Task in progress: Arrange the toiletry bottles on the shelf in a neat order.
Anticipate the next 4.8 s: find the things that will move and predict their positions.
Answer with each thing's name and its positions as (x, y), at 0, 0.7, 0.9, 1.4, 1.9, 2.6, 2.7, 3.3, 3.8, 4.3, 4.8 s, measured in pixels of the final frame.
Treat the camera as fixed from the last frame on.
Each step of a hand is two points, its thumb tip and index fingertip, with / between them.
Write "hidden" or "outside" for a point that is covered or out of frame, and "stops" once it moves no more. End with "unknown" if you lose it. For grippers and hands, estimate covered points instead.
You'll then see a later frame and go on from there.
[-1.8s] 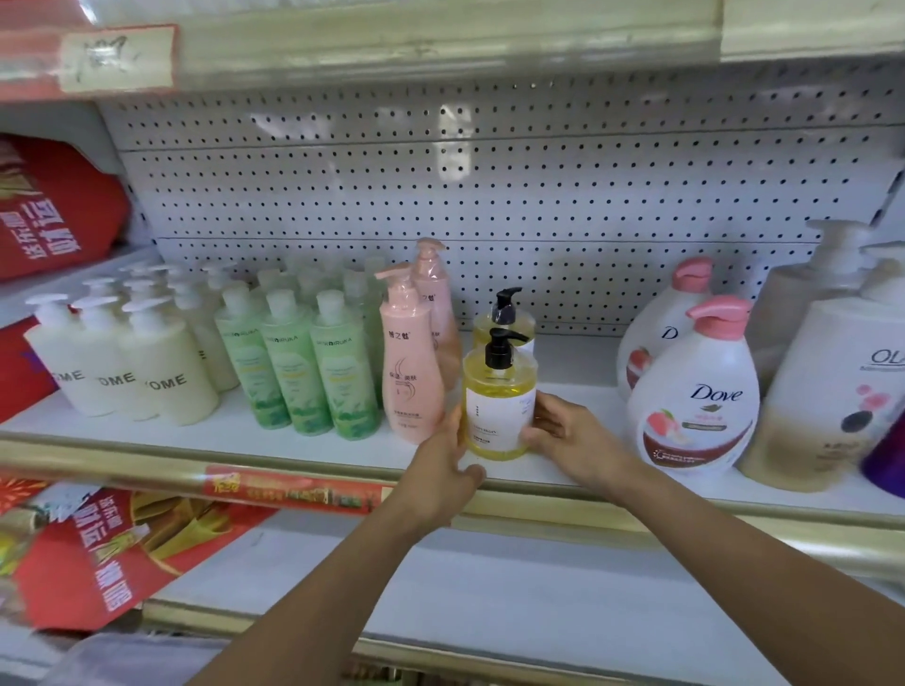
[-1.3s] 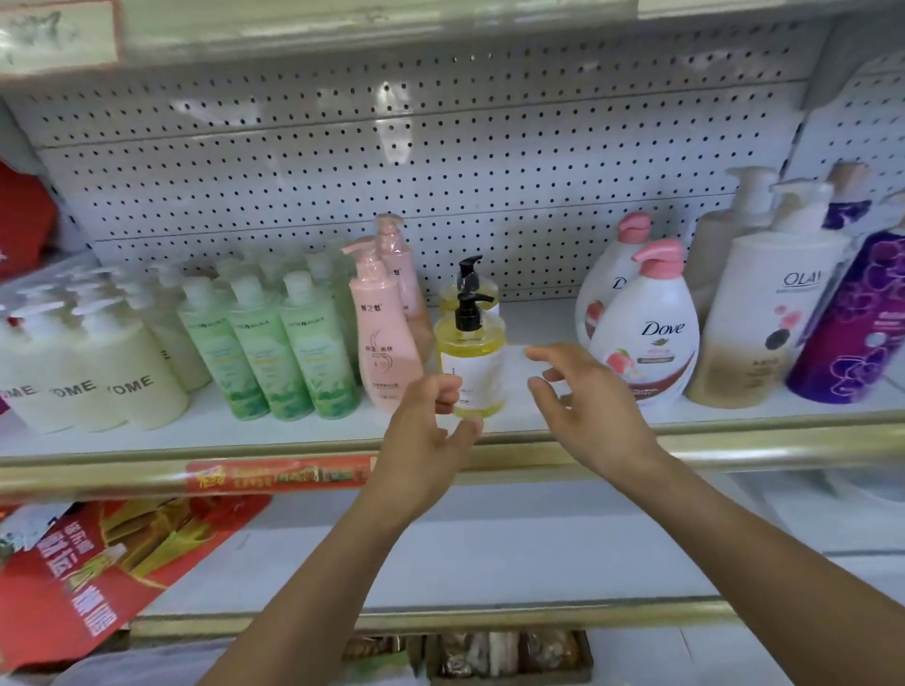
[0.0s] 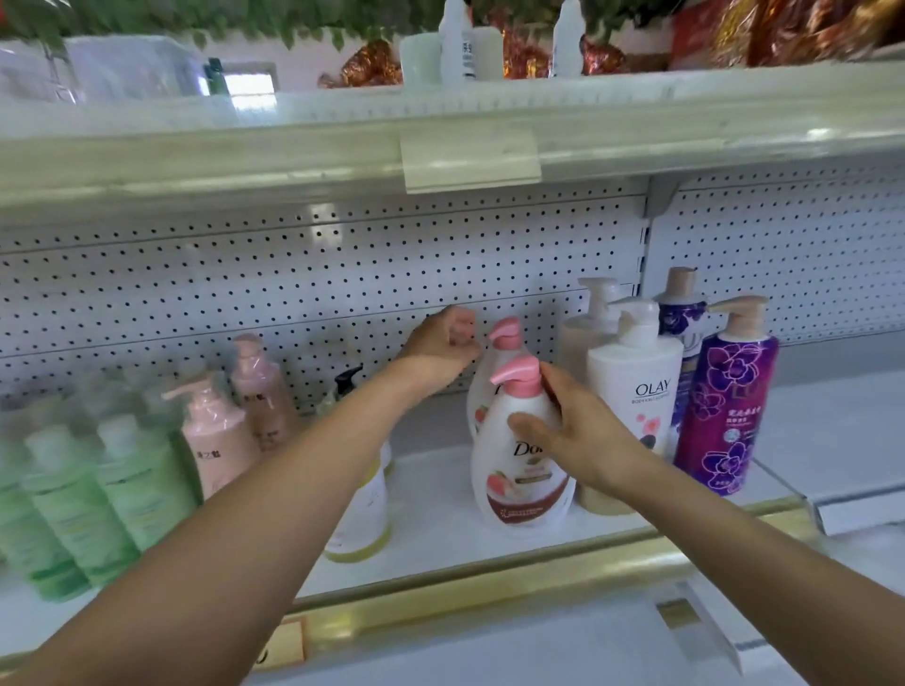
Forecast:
white Dove bottle with pink pump: (520, 455) (521, 452) (515, 452) (454, 462) (437, 462) (462, 471) stops
white Dove bottle with pink pump: (491, 385) (467, 397) (440, 400) (421, 393) (411, 395) (467, 391) stops
white and gold Olay pump bottle: (632, 403) (632, 403) (632, 403) (632, 403) (632, 403) (632, 403) (632, 403) (625, 411) (620, 410) (563, 410) (568, 408)
white and gold Olay pump bottle: (580, 347) (580, 347) (580, 347) (580, 347) (580, 347) (580, 347) (580, 347) (580, 347) (578, 337) (515, 341) (513, 342)
left hand: (476, 349)/(477, 318) (473, 340)/(475, 333) (443, 341)/(443, 336) (437, 342)/(436, 337) (430, 345)/(433, 342) (557, 381)/(559, 341) (628, 448)/(606, 392) (637, 446)/(584, 377) (648, 421)/(594, 379) (590, 417)/(542, 387) (573, 413)/(539, 402)
right hand: (513, 414)/(512, 374) (504, 384)/(523, 386) (499, 385)/(514, 383) (433, 395)/(456, 392) (416, 397)/(432, 388) (667, 434)/(680, 398) (680, 442)/(686, 411) (655, 418)/(636, 417) (672, 369)/(612, 387) (607, 375)/(555, 388) (592, 403)/(564, 414)

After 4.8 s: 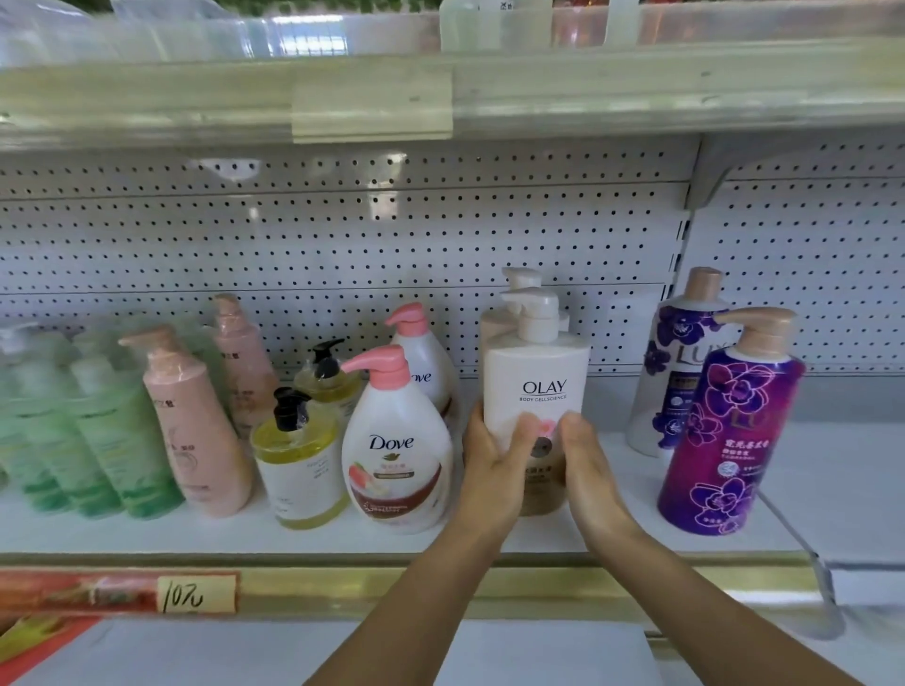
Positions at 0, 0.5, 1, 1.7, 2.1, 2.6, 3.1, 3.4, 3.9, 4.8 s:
white and gold Olay pump bottle: (534, 410) (536, 428) (536, 434) (567, 439) stops
white Lux bottle with purple flowers: (674, 372) (674, 372) (674, 372) (674, 372) (674, 372) (662, 360) (648, 375) (619, 399) (637, 433) (637, 433)
magenta Lux pump bottle: (728, 436) (728, 436) (728, 436) (728, 436) (728, 436) (736, 439) (744, 439) (744, 439) (747, 434) (762, 438)
left hand: (541, 416)/(512, 399) (522, 433)/(502, 418) (446, 523)/(381, 481) (648, 491)/(647, 437) (726, 290)/(727, 266) (730, 288)/(727, 276) (690, 290)/(676, 278) (656, 309)/(651, 289) (691, 326)/(677, 303) (685, 324)/(678, 308)
right hand: (566, 408)/(543, 416) (568, 430)/(547, 433) (529, 493)/(549, 440) (714, 487)/(748, 450) (746, 441)/(824, 357) (684, 438)/(766, 383) (694, 436)/(774, 392) (692, 434)/(774, 396) (699, 431)/(774, 385) (724, 463)/(778, 419)

